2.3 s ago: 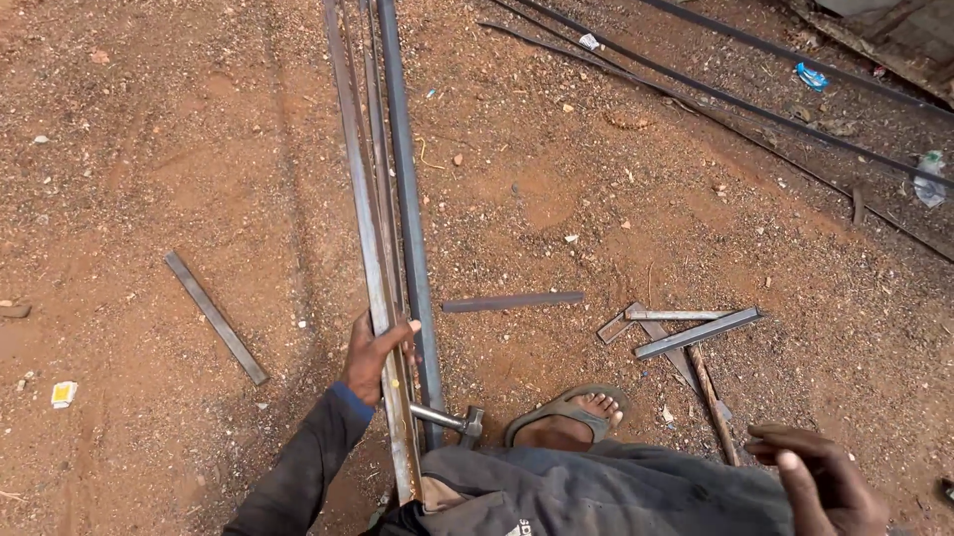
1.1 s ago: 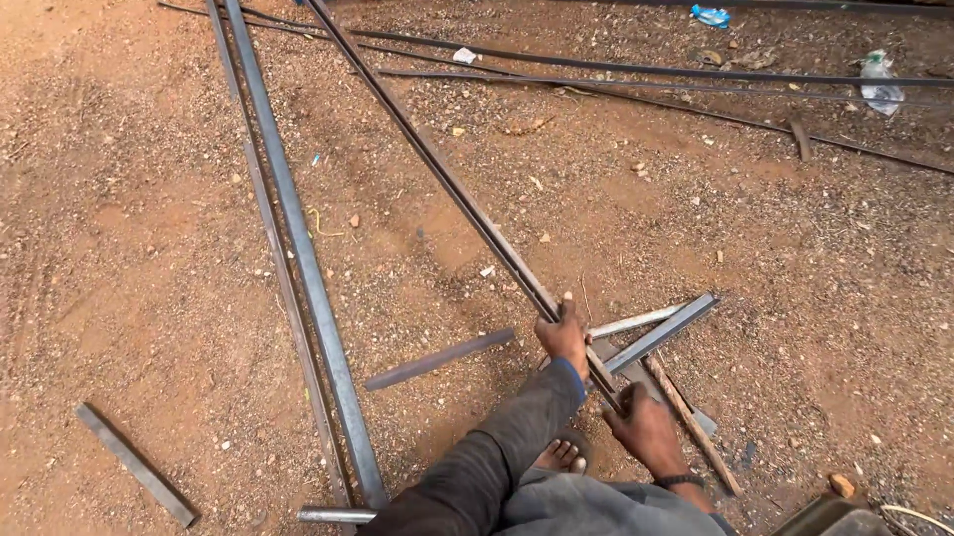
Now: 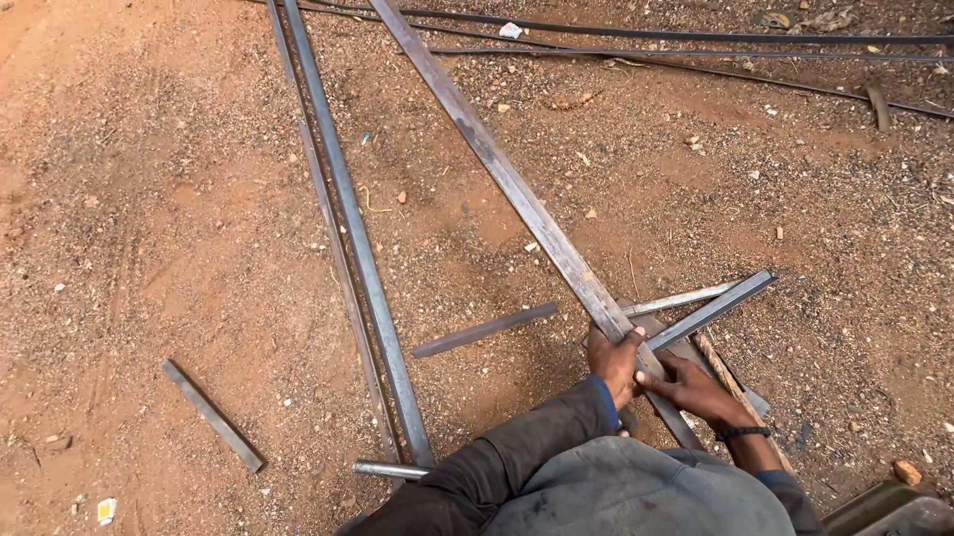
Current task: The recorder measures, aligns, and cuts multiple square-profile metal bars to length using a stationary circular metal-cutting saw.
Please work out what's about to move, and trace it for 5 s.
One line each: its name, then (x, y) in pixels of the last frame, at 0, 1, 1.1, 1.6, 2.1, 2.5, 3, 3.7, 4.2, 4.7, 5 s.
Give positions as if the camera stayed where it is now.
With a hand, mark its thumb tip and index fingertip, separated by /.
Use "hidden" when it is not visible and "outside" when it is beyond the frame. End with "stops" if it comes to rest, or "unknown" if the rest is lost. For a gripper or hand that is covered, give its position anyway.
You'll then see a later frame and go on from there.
pair of long square metal bars: (529, 211) (507, 163) (504, 188) (487, 182) (506, 231) (528, 240) (561, 254) (561, 273) (520, 231) (481, 258) (552, 325)
left hand: (638, 335)/(619, 315) (611, 329)/(604, 324) (618, 330)/(610, 328) (600, 333)/(594, 329) (588, 345)/(585, 356) (592, 320)/(590, 335) (589, 295)/(588, 310) (595, 312)/(580, 336) (603, 347)/(573, 348) (535, 360)/(539, 351) (573, 394)/(578, 385)
right hand: (640, 383)/(649, 360) (635, 358)/(659, 365) (628, 361)/(660, 374) (628, 372)/(626, 386) (633, 384)/(633, 412) (640, 371)/(662, 407) (688, 401)/(697, 443) (687, 427)/(678, 452) (641, 459)/(656, 455) (631, 535)/(651, 519) (632, 465)/(653, 437)

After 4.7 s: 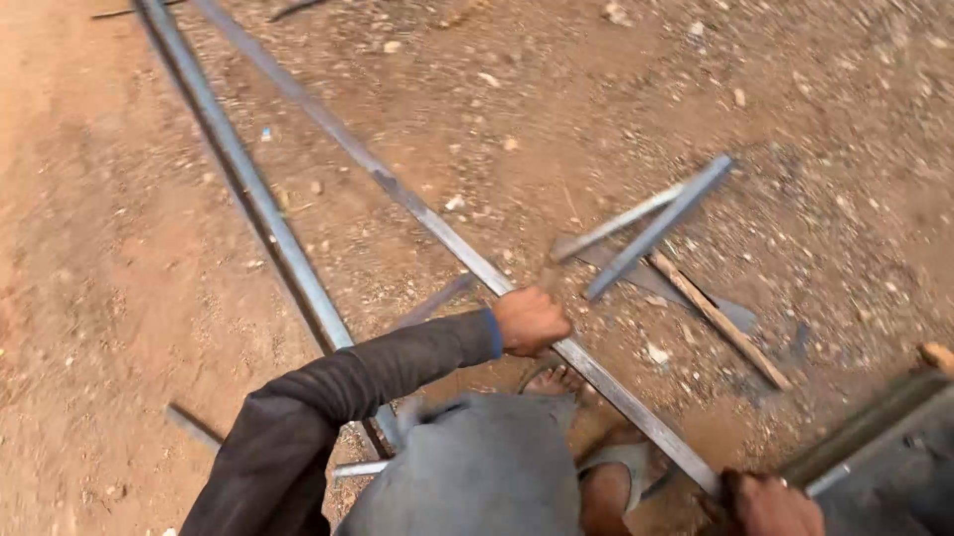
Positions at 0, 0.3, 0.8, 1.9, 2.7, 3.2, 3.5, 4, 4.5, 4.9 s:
pair of long square metal bars: (447, 238) (546, 296) (594, 317) (662, 374) (608, 316) (595, 307) (587, 302) (573, 292) (583, 309) (587, 316)
left hand: (538, 339)/(540, 329) (594, 358)/(598, 346) (628, 370)/(634, 355) (651, 389)/(652, 357) (634, 366)/(640, 335) (631, 369)/(639, 337) (632, 370)/(640, 336) (628, 369)/(636, 338) (622, 372)/(634, 344) (618, 372)/(628, 344)
right hand: (695, 483)/(715, 459) (674, 434)/(693, 396) (700, 423)/(715, 405) outside (727, 456)/(763, 436) (711, 453)/(734, 426) (712, 454)/(734, 425) (715, 456)/(730, 426) (713, 456)/(729, 426) (707, 455)/(727, 434)

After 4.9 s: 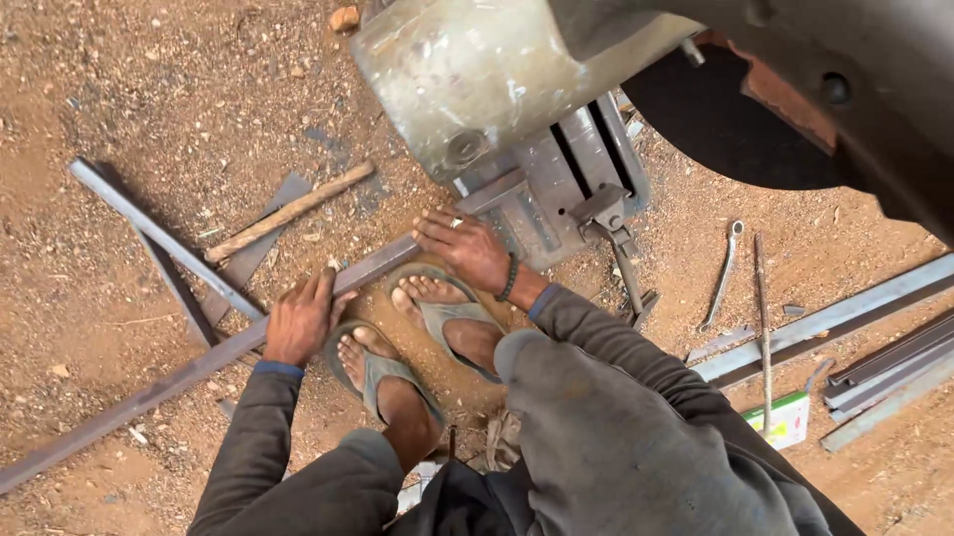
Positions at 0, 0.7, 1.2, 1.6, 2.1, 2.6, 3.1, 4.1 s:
pair of long square metal bars: (261, 333) (265, 317) (267, 305) (266, 302) (237, 314) (221, 314) (226, 309) (266, 301)
left hand: (349, 295)/(328, 271) (341, 283)/(322, 250) (346, 283)/(323, 252) (343, 286)/(320, 250) (340, 288)/(318, 248) (336, 284)/(320, 247) (339, 273)/(327, 236) (332, 274)/(311, 259)
right hand: (432, 250)/(413, 230) (426, 239)/(414, 220) (433, 253)/(423, 229) (431, 256)/(422, 230) (439, 256)/(423, 246) (442, 247)/(425, 234) (449, 244)/(410, 219) (424, 230)/(402, 208)

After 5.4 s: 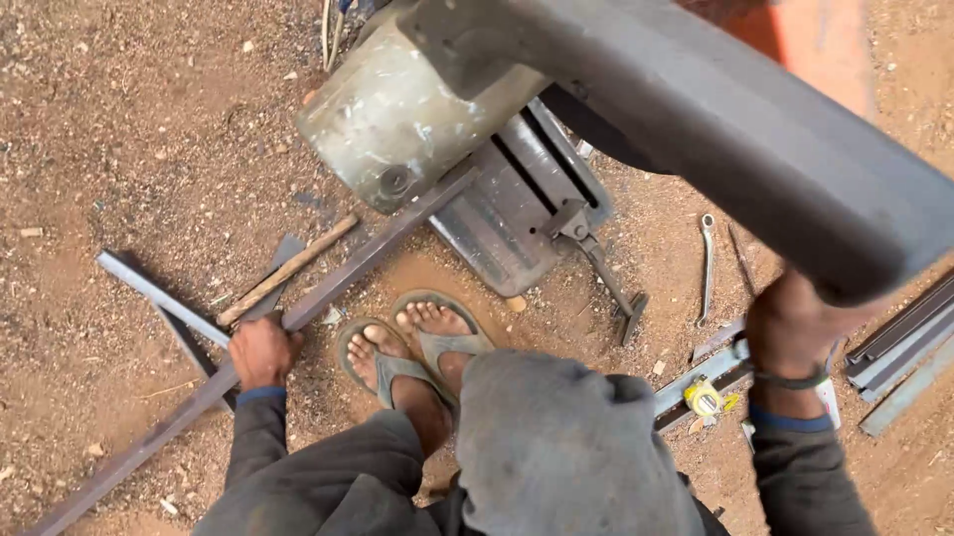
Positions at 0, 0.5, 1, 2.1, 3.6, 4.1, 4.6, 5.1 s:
pair of long square metal bars: (246, 360) (248, 350) (247, 345) (245, 310) (236, 319) (225, 317) (241, 306) (263, 275)
metal chop saw with orange guard: (559, 74) (559, 74) hidden (511, 153) (497, 144) (493, 127) (494, 137) (485, 126)
left hand: (295, 324)/(281, 315) (332, 291)/(321, 286) (337, 273)/(328, 272) (329, 255)/(320, 254) (321, 251)/(305, 246) (331, 235)/(315, 228) (304, 230)/(291, 224) (325, 247)/(316, 241)

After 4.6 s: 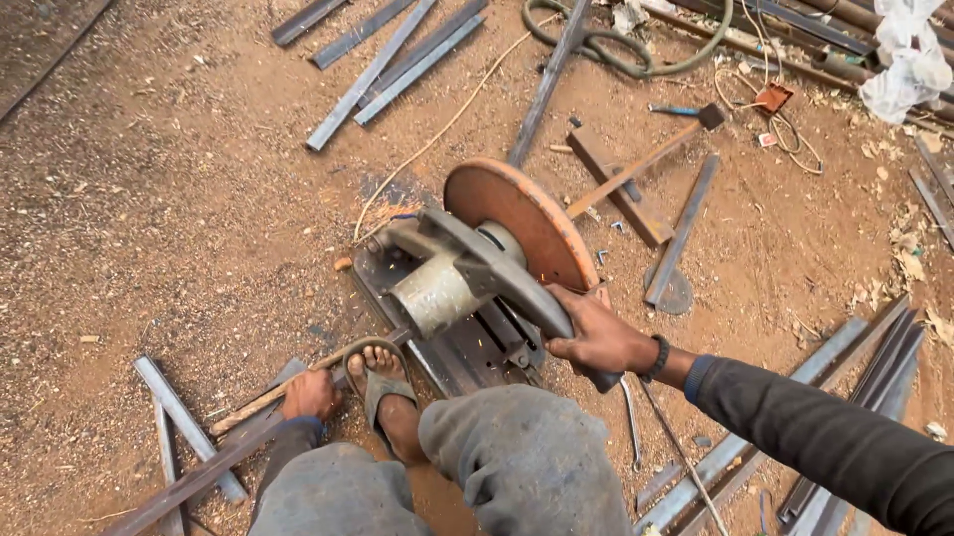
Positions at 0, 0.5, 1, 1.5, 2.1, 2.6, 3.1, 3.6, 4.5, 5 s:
pair of long square metal bars: (246, 444) (267, 420) (269, 420) (267, 424) (262, 426) (225, 453) (219, 462) (221, 459) (228, 447) (228, 449)
left hand: (318, 374)/(308, 370) (328, 395)/(320, 390) (329, 393)/(319, 387) (326, 394)/(317, 391) (330, 394)/(321, 389) (335, 389)/(321, 383) (331, 389)/(317, 383) (326, 388)/(316, 385) (321, 390)/(310, 384) (321, 392)/(308, 387)

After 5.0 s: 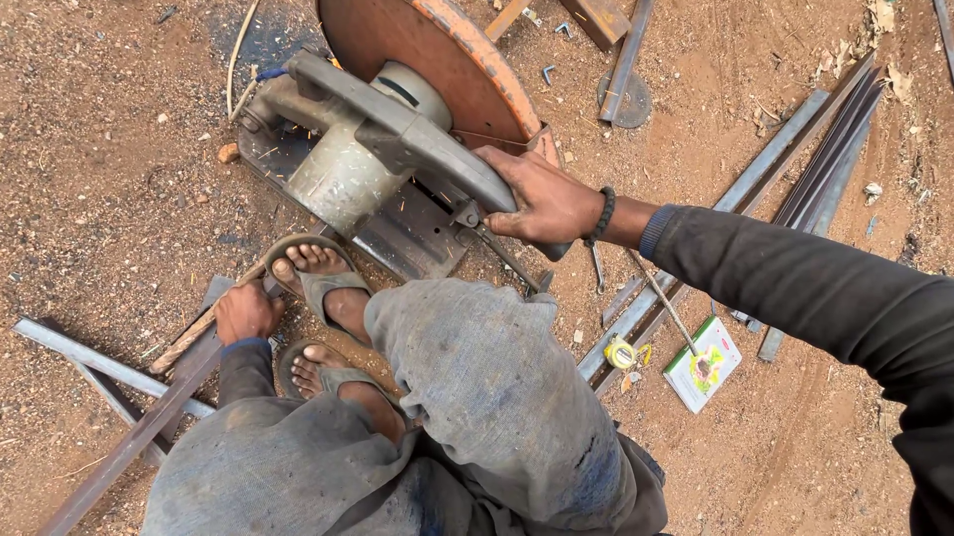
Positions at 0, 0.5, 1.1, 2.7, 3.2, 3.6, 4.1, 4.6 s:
pair of long square metal bars: (191, 378) (191, 379) (181, 384) (236, 348) (261, 338) (251, 324) (244, 313) (273, 320)
metal chop saw with orange guard: (391, 136) (390, 138) (398, 163) (413, 46) (387, 43) (369, 41) (348, 38) outside
left hand: (274, 302)/(258, 300) (274, 303)/(258, 300) (274, 301)/(257, 297) (207, 391)/(187, 389) (216, 392)/(198, 386) (292, 302)/(274, 302) (267, 306)/(246, 287) (245, 359)/(227, 354)
right hand: (491, 224)/(466, 162) (490, 223)/(466, 164) (499, 259)/(482, 203) (510, 16)/(505, 12) unknown

